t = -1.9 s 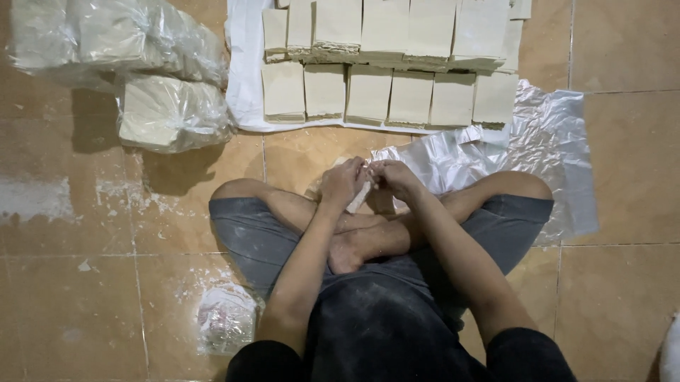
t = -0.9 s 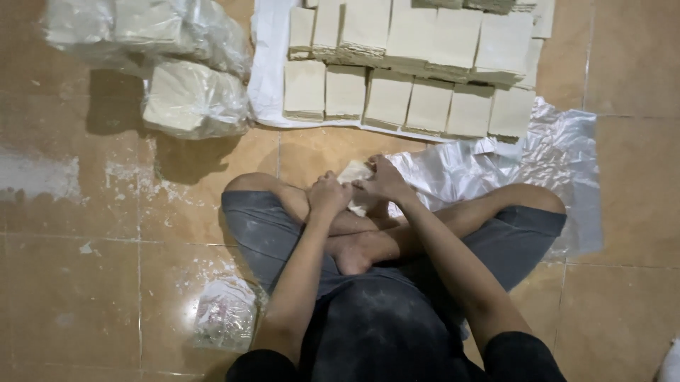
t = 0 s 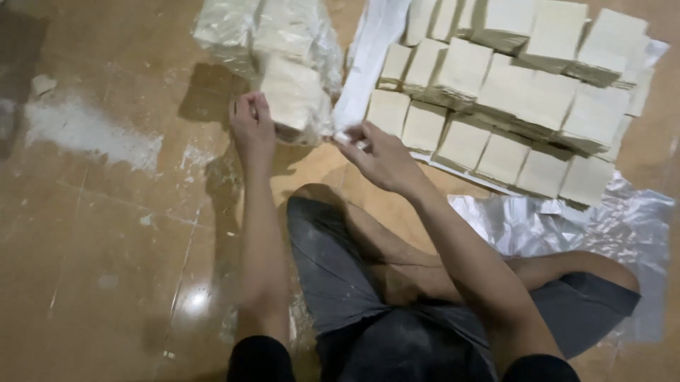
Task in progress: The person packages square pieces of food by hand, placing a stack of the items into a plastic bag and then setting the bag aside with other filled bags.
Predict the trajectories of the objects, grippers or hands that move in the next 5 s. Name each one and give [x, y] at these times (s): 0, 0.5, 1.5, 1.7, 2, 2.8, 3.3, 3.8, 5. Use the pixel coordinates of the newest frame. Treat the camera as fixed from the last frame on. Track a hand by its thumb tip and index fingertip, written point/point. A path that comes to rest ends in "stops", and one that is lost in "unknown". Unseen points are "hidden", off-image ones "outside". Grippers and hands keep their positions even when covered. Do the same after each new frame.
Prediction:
bagged stack of pale food squares: [291, 93] [293, 109] stops
clear plastic bag: hidden [486, 226] [509, 233] [484, 227] [464, 236] [407, 232] [428, 260] [452, 255] [422, 231]
left hand: [257, 99]/[258, 101] [301, 163]/[303, 156] [465, 240]/[476, 234] [460, 238]/[459, 239] [470, 252]/[456, 252] [377, 221]/[379, 224] [407, 260]/[406, 256] [428, 259]/[418, 262] [398, 231]/[401, 221]
right hand: [344, 148]/[352, 135] [482, 235]/[487, 224] [566, 238]/[576, 223] [548, 231]/[565, 224] [474, 242]/[486, 227] [528, 236]/[535, 229] [441, 261]/[443, 235] [467, 259]/[471, 225] [535, 206]/[528, 194]

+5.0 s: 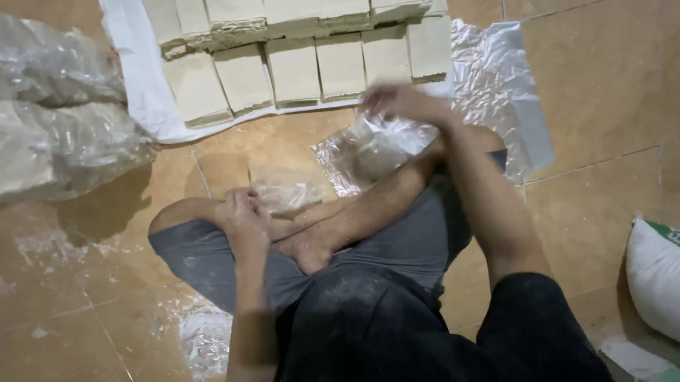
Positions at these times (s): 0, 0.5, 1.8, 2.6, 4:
clear plastic bag: [285, 193] [299, 189] [304, 202] [287, 186] [297, 178]
stack of pale food squares: [428, 49] [420, 47] [436, 31] [335, 171] [302, 211]
left hand: [260, 206]/[255, 196] [281, 207]/[277, 196] [281, 222]/[287, 223] [267, 185]/[267, 191] [284, 213]/[285, 167]
right hand: [376, 115]/[364, 105] [418, 52]/[429, 61] [430, 42]/[439, 22] [327, 169]/[354, 120] [311, 216]/[310, 175]

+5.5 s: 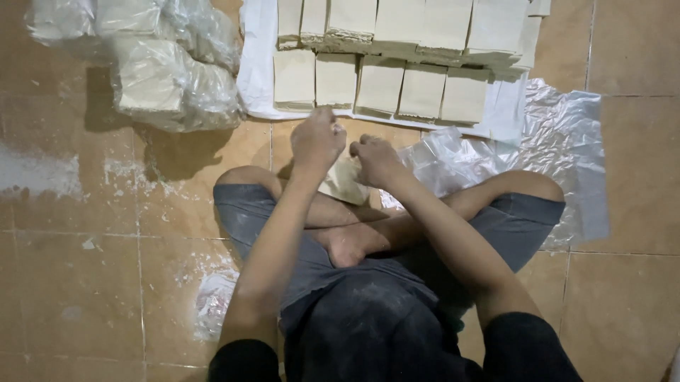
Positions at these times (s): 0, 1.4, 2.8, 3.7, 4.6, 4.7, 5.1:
clear plastic bag: [344, 173] [355, 165] [349, 155] [359, 177] [351, 174] [350, 174] [344, 171]
stack of pale food squares: [344, 180] [353, 173] [349, 161] [357, 180] [349, 175] [348, 175] [339, 171]
left hand: [338, 131]/[333, 125] [355, 158]/[352, 134] [353, 139]/[343, 135] [363, 150]/[355, 157] [361, 165]/[357, 165] stops
right hand: [362, 181]/[357, 153] [362, 150]/[358, 130] [362, 127]/[365, 134] [374, 175]/[374, 174] [368, 158]/[372, 162] [369, 159]/[369, 162] [371, 161]/[368, 156]

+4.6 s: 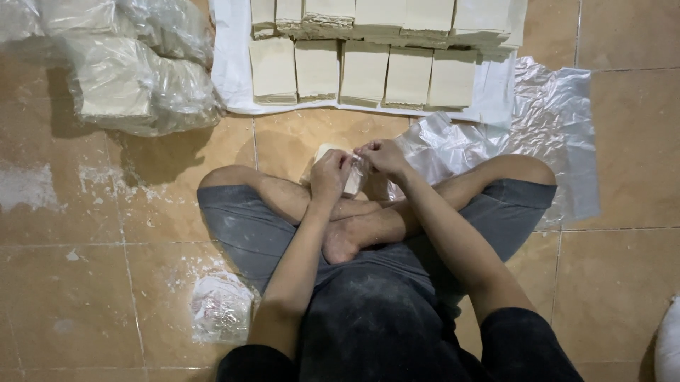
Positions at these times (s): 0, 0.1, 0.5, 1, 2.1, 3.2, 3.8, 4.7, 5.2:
clear plastic bag: hidden hidden hidden [423, 153] [422, 161] [349, 198] [357, 193] [329, 168] [328, 177]
left hand: [351, 160]/[347, 160] [353, 160]/[351, 159] [353, 156]/[350, 157] [340, 162]/[335, 157] [393, 175]/[381, 190] [347, 174]/[344, 191] [363, 186]/[363, 200] [307, 178]/[304, 164] [316, 182]/[326, 178]
right hand: [358, 152]/[362, 155] [359, 152]/[359, 156] [361, 154]/[358, 150] [384, 172]/[387, 154] [474, 144]/[501, 133] [349, 201]/[351, 174] [361, 191]/[359, 170] [451, 71]/[459, 77] [442, 79]/[457, 72]

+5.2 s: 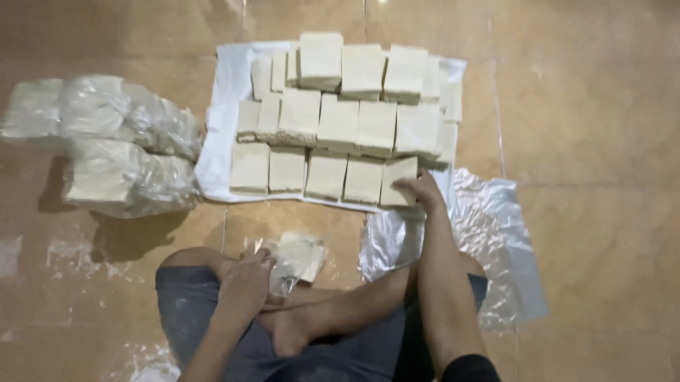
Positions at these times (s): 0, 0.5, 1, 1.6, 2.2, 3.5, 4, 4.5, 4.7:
clear plastic bag: [276, 265] [275, 248] [260, 217] [292, 237] [311, 250] [297, 230] [300, 236] [303, 244] [303, 241]
stack of pale food squares: [398, 183] [440, 208] [363, 215] [307, 262] [300, 258] [287, 237] [290, 234] [293, 248] [291, 246]
left hand: [263, 270]/[275, 266] [266, 256]/[279, 254] [234, 207]/[239, 197] [260, 254]/[273, 213] [316, 299]/[332, 273] [299, 198]/[306, 189] [315, 215]/[313, 188] [306, 225]/[305, 195] [307, 223]/[298, 208]
right hand: [392, 184]/[406, 178] [456, 223]/[455, 202] [380, 225]/[376, 208] [296, 271]/[314, 258] [318, 258]/[320, 248] [318, 198]/[323, 190] [304, 198]/[308, 192] [312, 216]/[308, 204] [312, 214]/[310, 202]

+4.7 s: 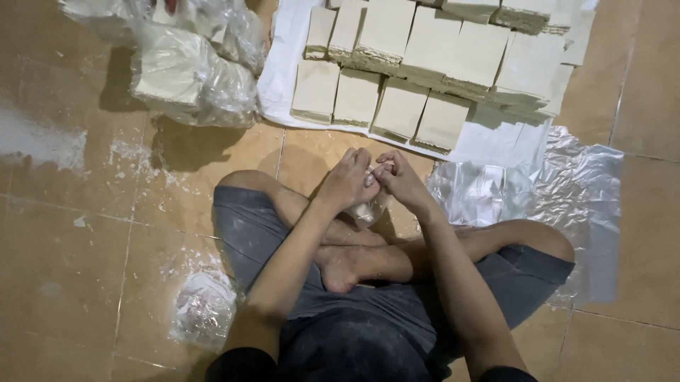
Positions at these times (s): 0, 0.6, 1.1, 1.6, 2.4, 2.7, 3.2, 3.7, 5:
clear plastic bag: [367, 202] [364, 196] [364, 196] [366, 203] [365, 202] [365, 201] [361, 202] [359, 199] outside
stack of pale food squares: [365, 207] [364, 201] [364, 199] [365, 207] [365, 205] [364, 203] [359, 203] [359, 199] outside
left hand: [375, 183]/[367, 166] [376, 171]/[367, 165] [364, 162]/[363, 166] [370, 181]/[374, 183] [380, 192]/[379, 186] [381, 196]/[376, 194] [378, 199]/[373, 199] [356, 192]/[341, 180] [343, 169]/[350, 157]
right hand: [379, 174]/[378, 161] [384, 170]/[379, 167] [386, 188]/[387, 185] [380, 196]/[382, 195] [390, 190]/[401, 185] [384, 191]/[391, 186] [389, 194]/[390, 183] [356, 193]/[366, 178] outside

